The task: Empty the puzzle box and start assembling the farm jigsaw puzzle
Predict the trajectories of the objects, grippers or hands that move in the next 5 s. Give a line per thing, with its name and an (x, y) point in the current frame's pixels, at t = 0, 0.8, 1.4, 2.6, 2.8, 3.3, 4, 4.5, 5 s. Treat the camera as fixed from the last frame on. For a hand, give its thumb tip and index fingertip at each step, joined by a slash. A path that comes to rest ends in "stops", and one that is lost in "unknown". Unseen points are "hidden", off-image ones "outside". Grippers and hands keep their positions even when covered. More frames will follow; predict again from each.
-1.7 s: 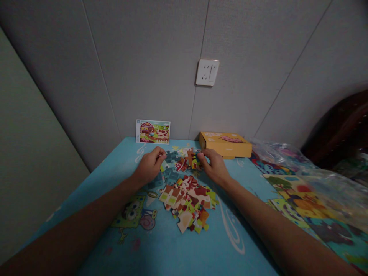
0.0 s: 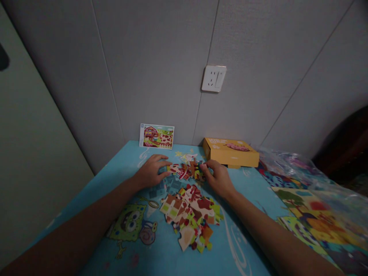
red and white jigsaw piece with blue back: hidden (160, 173) (155, 176) (152, 186) (152, 190) hidden hidden hidden hidden
brown jigsaw piece: hidden hidden hidden hidden hidden (189, 172) (189, 172) (185, 173) (196, 166)
left hand: (169, 172)/(171, 165) (168, 179)/(165, 167) (157, 193)/(161, 171) (164, 174)/(154, 179) (168, 179)/(162, 179) (173, 185)/(167, 176) (170, 184)/(178, 182) (180, 180)/(176, 180) (174, 170)/(171, 174)
right hand: (202, 164)/(202, 171) (204, 161)/(204, 169) (200, 164)/(201, 170) (199, 167)/(200, 174) (198, 167)/(199, 174) (197, 168)/(198, 175) (196, 169)/(195, 172) (191, 177)/(189, 175) (204, 163)/(206, 168)

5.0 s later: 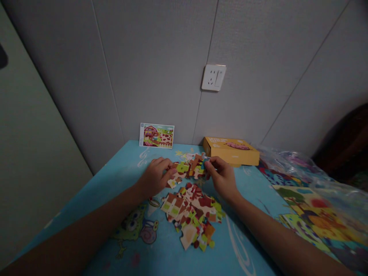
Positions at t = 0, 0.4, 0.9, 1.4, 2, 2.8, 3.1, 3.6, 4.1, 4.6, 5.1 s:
pile of colorful jigsaw pieces: (190, 209) (190, 209) (190, 209) (190, 209) (190, 209) (190, 209) (190, 209) (192, 205) (194, 202) stops
brown jigsaw piece: (197, 165) (215, 174) hidden hidden hidden hidden hidden hidden hidden hidden hidden
left hand: (174, 169)/(172, 173) (167, 164)/(168, 170) (179, 185)/(187, 176) (178, 189)/(185, 178) (178, 191)/(186, 178) (177, 188)/(179, 183) (178, 208)/(185, 184) (179, 220)/(189, 199) (181, 190)/(186, 177) (180, 217)/(189, 186) (183, 220)/(194, 195)
right hand: (205, 162)/(207, 167) (219, 164)/(218, 171) (194, 179)/(192, 169) (195, 179)/(193, 171) (199, 183)/(198, 172) (206, 164)/(206, 170) (197, 178)/(195, 172) (196, 201)/(189, 190) (199, 178)/(198, 179) (191, 201)/(190, 183) (199, 185)/(195, 181)

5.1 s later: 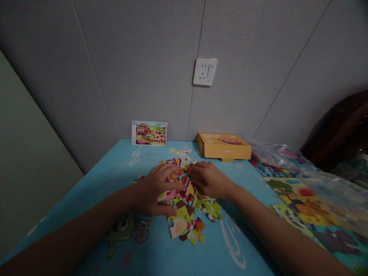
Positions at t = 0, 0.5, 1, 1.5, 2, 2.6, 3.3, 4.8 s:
pile of colorful jigsaw pieces: (186, 197) (186, 196) (185, 196) (184, 196) (183, 197) (184, 197) (183, 197) (186, 187)
left hand: (175, 217)/(186, 191) (176, 214)/(181, 196) (175, 198)/(180, 168) (169, 186)/(170, 167) (170, 186)/(171, 166) (173, 193)/(178, 172) (173, 193)/(178, 175) (167, 177)/(173, 168)
right hand: (192, 181)/(188, 177) (197, 187)/(185, 174) (179, 191)/(177, 165) (178, 205)/(170, 181) (180, 207)/(177, 192) (183, 184)/(180, 169) (181, 180)/(175, 166) (174, 205)/(166, 192)

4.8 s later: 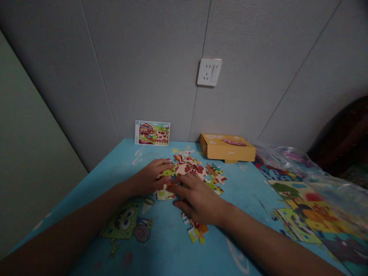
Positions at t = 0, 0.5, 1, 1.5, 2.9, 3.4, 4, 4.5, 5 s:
pile of colorful jigsaw pieces: (188, 188) (187, 187) (184, 187) (185, 185) (187, 186) (183, 181) (186, 178) (185, 172) (185, 172)
cow face jigsaw piece: hidden hidden hidden hidden (185, 176) (178, 184) (189, 200) (183, 199) (179, 231)
left hand: (169, 177)/(175, 168) (170, 202)/(180, 178) (181, 239)/(199, 213) (179, 207)/(193, 201) (181, 196)/(187, 186) (174, 181)/(182, 177) (172, 194)/(184, 187) (177, 208)/(183, 192) (173, 222)/(167, 224)
right hand: (176, 205)/(168, 193) (186, 219)/(175, 212) (191, 168)/(188, 163) (193, 168)/(190, 164) (184, 193)/(186, 169) (182, 188)/(195, 196) (192, 197)/(205, 201) (187, 198)/(202, 202) (179, 230)/(196, 226)

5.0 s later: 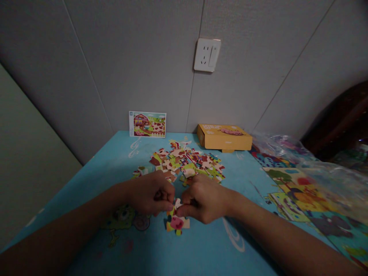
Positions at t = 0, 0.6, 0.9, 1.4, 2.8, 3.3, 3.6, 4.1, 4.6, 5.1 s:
left hand: (172, 211)/(166, 213) (151, 183)/(134, 183) (157, 176)/(143, 178) (163, 160)/(155, 167) (166, 174)/(173, 157) (170, 181)/(181, 159) (171, 177)/(180, 160) (168, 170)/(179, 160) (168, 165)/(177, 161) (156, 153)/(159, 148)
right hand: (178, 217)/(194, 213) (207, 205)/(221, 200) (202, 192)/(208, 189) (193, 168)/(195, 173) (190, 166)/(191, 158) (194, 154)/(193, 156) (186, 170)/(184, 171) (187, 166)/(185, 155) (182, 173)/(182, 175) (189, 170)/(192, 164)

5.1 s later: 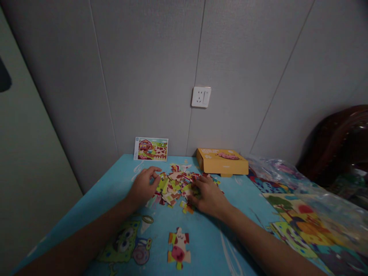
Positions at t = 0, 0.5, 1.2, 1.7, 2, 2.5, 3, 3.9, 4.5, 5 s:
lime green jigsaw piece: hidden hidden (182, 198) (178, 194) (178, 194) (179, 200) (183, 217) (185, 213) (185, 212) (185, 202)
left hand: (159, 177)/(161, 172) (161, 181)/(164, 178) (175, 204)/(181, 182) (175, 206)/(174, 186) (175, 204)/(175, 199) (172, 205)/(184, 191) (173, 199)/(182, 198) (173, 203)/(178, 204) (173, 202)/(177, 205) (173, 214)/(185, 201)
right hand: (189, 196)/(193, 189) (191, 191)/(191, 186) (185, 188)/(186, 187) (183, 199)/(181, 180) (185, 194)/(184, 176) (185, 195)/(182, 179) (185, 199)/(180, 184) (187, 231)/(176, 194) (185, 232)/(177, 195) (186, 216)/(179, 183)

